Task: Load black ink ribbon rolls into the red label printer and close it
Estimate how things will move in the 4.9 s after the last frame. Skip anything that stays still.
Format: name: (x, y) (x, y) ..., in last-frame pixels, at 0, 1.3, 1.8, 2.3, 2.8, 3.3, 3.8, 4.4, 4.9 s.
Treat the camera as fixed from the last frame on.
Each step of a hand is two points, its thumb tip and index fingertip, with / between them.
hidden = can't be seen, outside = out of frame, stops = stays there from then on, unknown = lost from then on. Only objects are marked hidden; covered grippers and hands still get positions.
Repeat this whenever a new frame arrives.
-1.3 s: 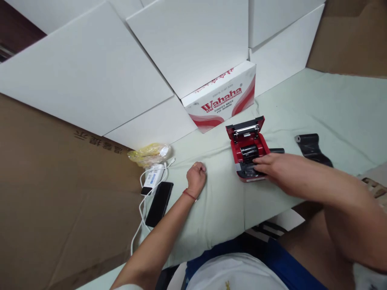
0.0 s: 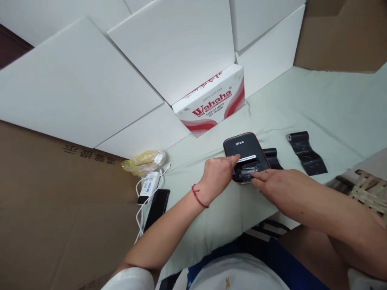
black ink ribbon roll: hidden (241, 156) (252, 155) (288, 152) stops
black ink ribbon roll: (302, 147) (302, 147) (302, 147) (302, 147) (325, 155) (238, 158) (223, 156) (240, 158) hidden
left hand: (227, 166)/(238, 160) (223, 169)/(222, 173) (203, 187)/(205, 193) (207, 201)/(212, 205) (207, 201)/(213, 205) (207, 202)/(214, 204) (207, 203)/(214, 204) (221, 143)/(227, 127) (228, 168)/(239, 155)
right hand: (269, 191)/(251, 185) (251, 152)/(246, 152) (258, 155)/(248, 150) (292, 142)/(284, 136) (314, 148)/(304, 143) (253, 158)/(245, 157) (244, 151)/(239, 150) (258, 192)/(248, 182) (261, 187)/(256, 191)

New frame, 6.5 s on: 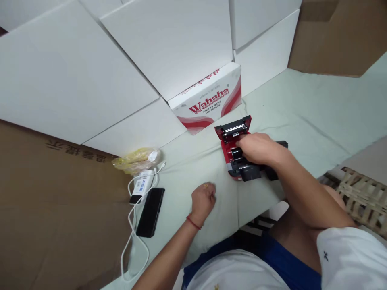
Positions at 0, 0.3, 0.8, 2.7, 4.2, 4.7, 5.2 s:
black ink ribbon roll: (282, 145) (282, 145) (284, 151) (236, 151) hidden (246, 151) (249, 152)
black ink ribbon roll: (240, 155) (319, 139) (331, 154) stops
left hand: (206, 197)/(212, 197) (206, 196)/(212, 197) (206, 195)/(212, 196) (245, 185)/(252, 173) (232, 168)/(219, 148) (219, 164)/(217, 157) (197, 168)/(202, 170)
right hand: (247, 152)/(241, 151) (307, 139)/(298, 138) (283, 150)/(271, 144) (246, 133)/(240, 133) unknown

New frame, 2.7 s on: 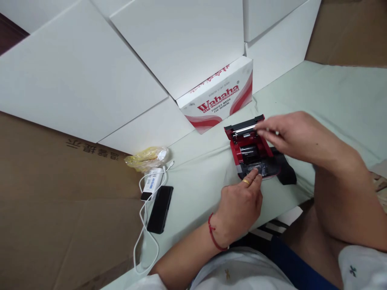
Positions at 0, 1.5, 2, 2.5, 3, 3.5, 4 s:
black ink ribbon roll: (249, 154) hidden (264, 156) (268, 157) (328, 153) (336, 158) (336, 158)
black ink ribbon roll: (371, 165) (371, 165) (371, 165) (371, 165) (371, 165) (355, 148) hidden
left hand: (257, 189)/(264, 176) (242, 170)/(228, 148) (228, 165)/(226, 157) (206, 168)/(210, 169) stops

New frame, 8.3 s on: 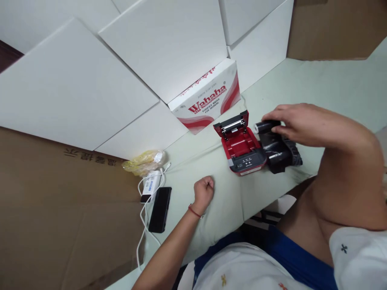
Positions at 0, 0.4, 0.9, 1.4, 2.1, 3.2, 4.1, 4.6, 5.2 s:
black ink ribbon roll: (293, 151) (293, 151) (307, 147) (253, 157) (229, 146) hidden (240, 147) (240, 145) (284, 134)
left hand: (210, 189)/(211, 189) (211, 191)/(214, 191) (224, 179)/(237, 165) (223, 178)/(236, 171) (232, 183)/(247, 165) (222, 169)/(224, 156) (226, 163)/(219, 152) (201, 167)/(203, 167) (199, 167)/(203, 166)
right hand: (269, 130)/(257, 126) (271, 129)/(264, 124) (294, 144)/(285, 141) (254, 152)/(242, 150) (241, 143)/(237, 143) (259, 161)/(241, 156) (250, 144)/(243, 146) (248, 144)/(242, 145) (276, 123)/(271, 121)

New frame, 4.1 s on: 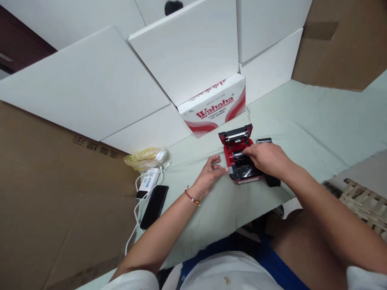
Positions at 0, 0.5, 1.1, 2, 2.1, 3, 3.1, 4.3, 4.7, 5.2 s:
black ink ribbon roll: (241, 157) (242, 156) (282, 150) (282, 146) stops
black ink ribbon roll: (264, 142) (264, 142) (264, 142) (260, 162) (250, 160) (240, 158) (241, 158) hidden hidden (242, 161)
left hand: (226, 170)/(220, 159) (200, 171)/(203, 171) (198, 170)/(202, 170) (199, 169)/(203, 169) (200, 171)/(206, 169) (246, 190)/(253, 176) (248, 189)/(254, 175) (229, 172)/(221, 154) (233, 174)/(224, 156) (232, 171)/(225, 161)
right hand: (251, 156)/(243, 156) (249, 155)/(243, 155) (277, 138)/(272, 136) (264, 166)/(252, 162) (249, 160)/(242, 157) (235, 149)/(231, 149) (238, 139)/(232, 131) (258, 171)/(245, 171) (268, 179)/(252, 185) (246, 156)/(242, 158)

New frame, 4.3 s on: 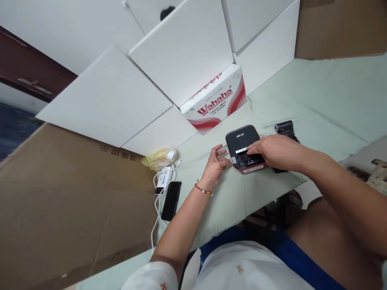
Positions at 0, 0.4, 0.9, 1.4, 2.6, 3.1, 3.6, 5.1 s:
black ink ribbon roll: hidden hidden (242, 147) (244, 144) (275, 126) stops
black ink ribbon roll: (278, 163) (278, 163) hidden hidden (280, 156) (247, 150) (242, 146) hidden
left hand: (233, 161)/(224, 145) (236, 162)/(227, 146) (235, 160)/(229, 151) (214, 152)/(213, 146) (212, 154)/(212, 147) (211, 154)/(213, 147) (211, 155)/(213, 148) (234, 160)/(243, 151)
right hand: (261, 157)/(249, 158) (271, 163)/(256, 171) (248, 143)/(245, 146) (245, 143)/(241, 140) (279, 150)/(274, 149) (249, 145)/(242, 143) (242, 141)/(239, 142) (258, 168)/(253, 165)

